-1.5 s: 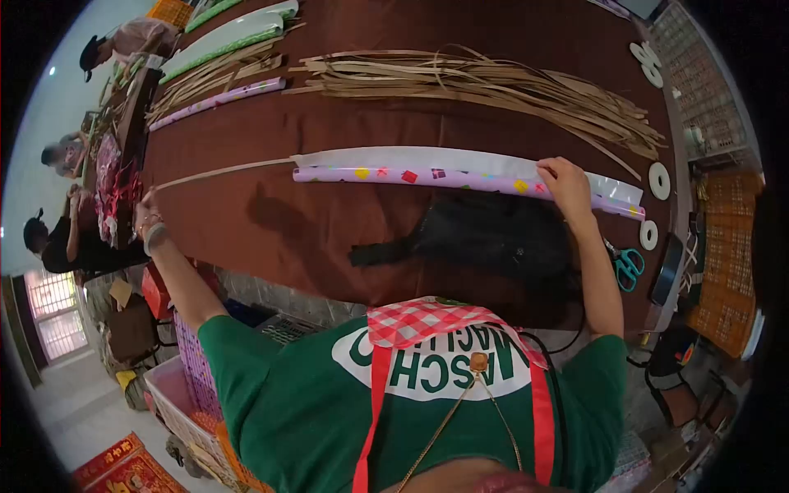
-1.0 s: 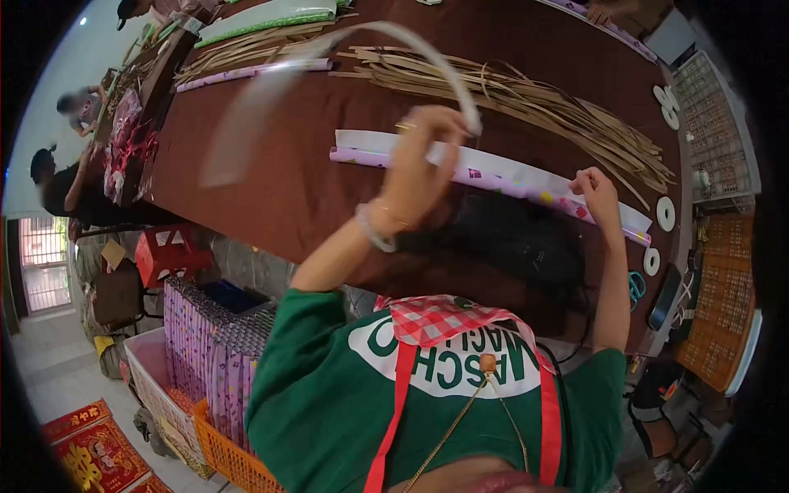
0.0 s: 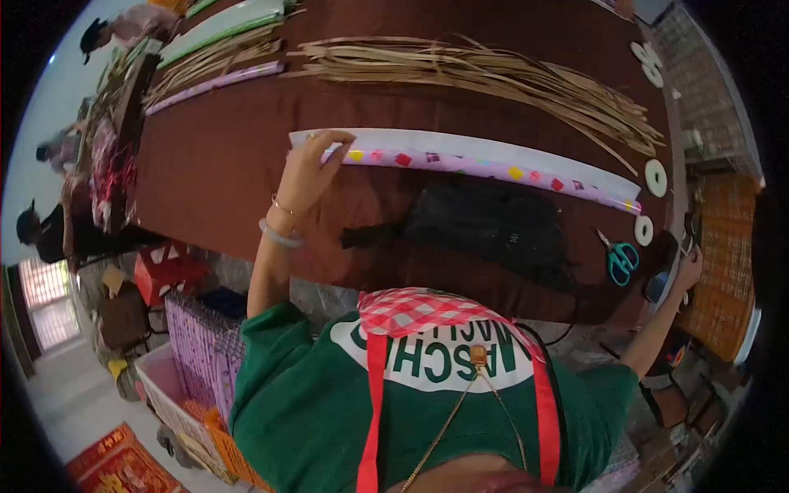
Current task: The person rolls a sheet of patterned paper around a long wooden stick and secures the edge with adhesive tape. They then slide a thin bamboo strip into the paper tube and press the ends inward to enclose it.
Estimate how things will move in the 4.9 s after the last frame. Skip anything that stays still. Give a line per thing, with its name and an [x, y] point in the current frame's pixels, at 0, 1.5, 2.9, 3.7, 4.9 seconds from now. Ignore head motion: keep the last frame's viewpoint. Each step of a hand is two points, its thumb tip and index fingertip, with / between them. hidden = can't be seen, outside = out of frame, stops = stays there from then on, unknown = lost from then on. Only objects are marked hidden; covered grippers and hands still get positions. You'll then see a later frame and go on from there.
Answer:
left hand: [349, 150]/[354, 140] [347, 132]/[351, 129] [345, 133]/[350, 128] [345, 131]/[348, 129] [345, 133]/[352, 123]
right hand: [690, 247]/[691, 246] [382, 139]/[378, 134] [404, 145]/[398, 136] [432, 149]/[426, 137] [503, 160]/[491, 131]

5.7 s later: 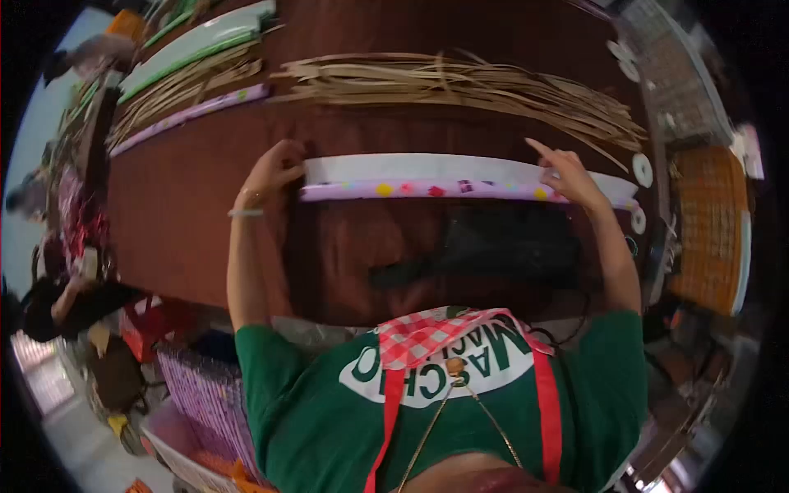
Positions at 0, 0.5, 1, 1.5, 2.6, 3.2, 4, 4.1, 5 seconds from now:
purple patterned paper roll: [478, 180] [471, 191] [497, 183] [497, 183] [497, 183] [497, 183] [497, 181] [493, 184] [481, 181]
thin bamboo strip: hidden hidden [492, 97] [605, 47] [624, 19] [580, 224] [519, 170] [516, 171] [487, 174]
left hand: [302, 168]/[300, 153] [297, 176]/[296, 160] [432, 92]/[435, 79] [578, 54]/[579, 45] [627, 32]/[622, 28] [411, 188]/[403, 201] [313, 161]/[314, 163] [313, 160]/[312, 166] [300, 176]/[297, 171]
right hand: [547, 180]/[530, 141] [562, 147]/[563, 140] [559, 115]/[563, 114] [637, 66]/[637, 58] [648, 58]/[645, 56] [677, 256]/[667, 257] [639, 195]/[635, 193] [639, 191]/[636, 188] [647, 192]/[646, 188]

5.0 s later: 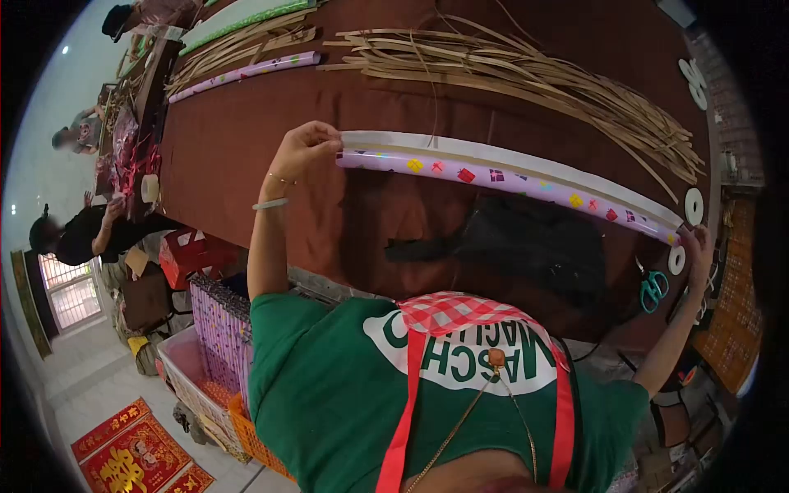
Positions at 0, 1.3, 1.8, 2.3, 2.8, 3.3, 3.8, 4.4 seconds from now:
thin bamboo strip: [523, 170] [600, 122] [640, 48] [525, 163] [529, 163] [551, 173] [555, 173] [542, 171]
left hand: [336, 143]/[334, 137] outside outside [310, 137]/[312, 135] [328, 141]/[328, 136] [324, 139]/[320, 129] stops
right hand: [693, 233]/[693, 228] [751, 259]/[757, 241] [750, 250]/[755, 233] [708, 238]/[706, 227] [703, 229]/[702, 220] [696, 228]/[697, 222] [694, 227]/[693, 226] [690, 228]/[689, 227]

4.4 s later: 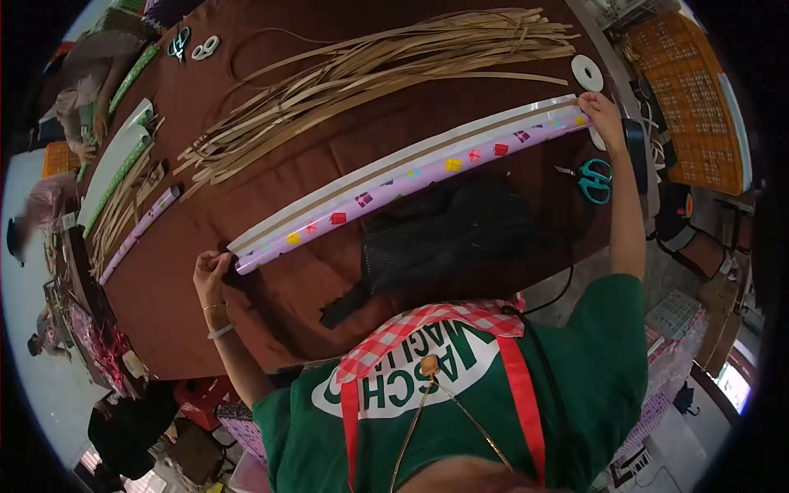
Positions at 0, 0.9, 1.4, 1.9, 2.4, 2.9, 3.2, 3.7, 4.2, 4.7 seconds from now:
purple patterned paper roll: [397, 181] [407, 173] [407, 169] [405, 179] [400, 181] [400, 181] [401, 179] stops

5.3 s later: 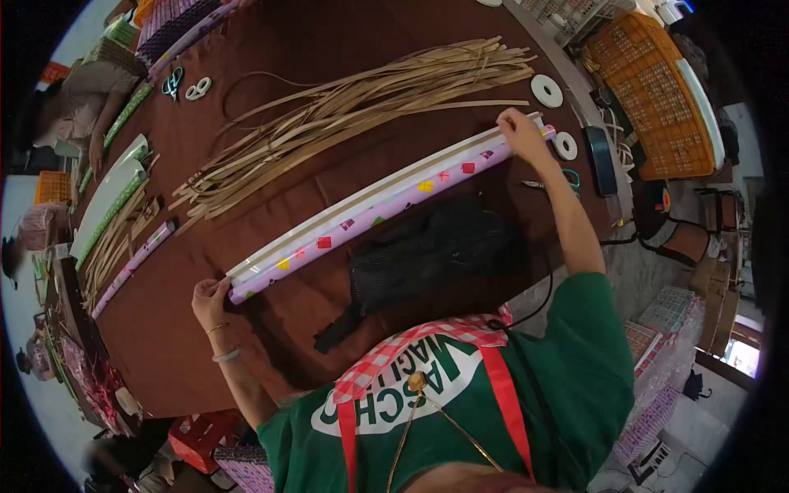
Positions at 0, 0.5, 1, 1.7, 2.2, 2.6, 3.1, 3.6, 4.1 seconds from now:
purple patterned paper roll: [382, 202] [367, 210] [353, 219] [351, 220] [361, 215] [363, 213] [364, 211] [330, 226] [352, 203]
thin bamboo strip: [376, 191] [359, 199] [340, 209] [344, 207] [347, 206] [348, 202] [353, 203] [323, 217] [334, 199]
left hand: [224, 279]/[214, 281] [225, 277]/[217, 281] [229, 275]/[218, 279] [229, 275]/[218, 277] [228, 275]/[217, 279] [227, 274]/[216, 278] [227, 276]/[216, 279] [228, 276]/[220, 275] [246, 238]/[242, 235]
right hand: [501, 122]/[502, 121] [523, 102]/[526, 102] [329, 220]/[325, 217] [263, 259]/[252, 269] [329, 221]/[311, 233] [375, 198]/[353, 210] [430, 178]/[405, 187] [440, 178]/[421, 178] [356, 189]/[346, 192]

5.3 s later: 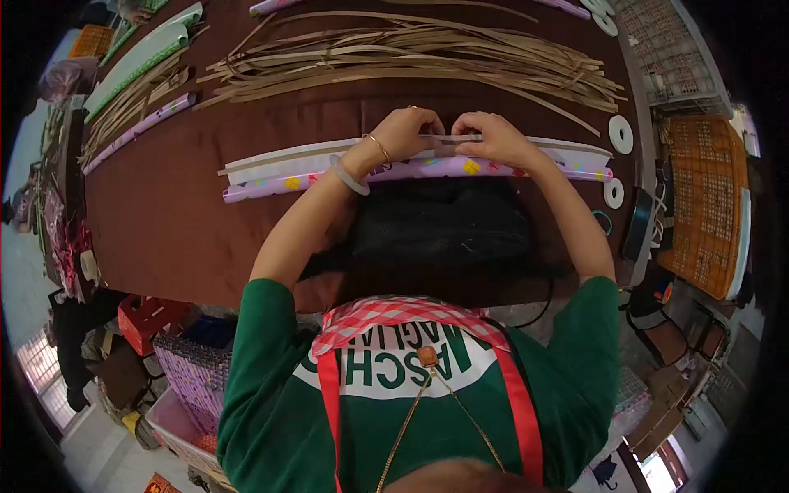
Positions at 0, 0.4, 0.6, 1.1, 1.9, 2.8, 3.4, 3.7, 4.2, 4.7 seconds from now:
right hand: [462, 150]/[458, 134] [460, 152]/[458, 137] [460, 153]/[461, 137] [461, 153]/[458, 137] [527, 112]/[519, 99] [480, 151]/[482, 140] [486, 154]/[490, 141] [504, 143]/[499, 122] [496, 154]/[493, 139] [496, 158]/[499, 144]

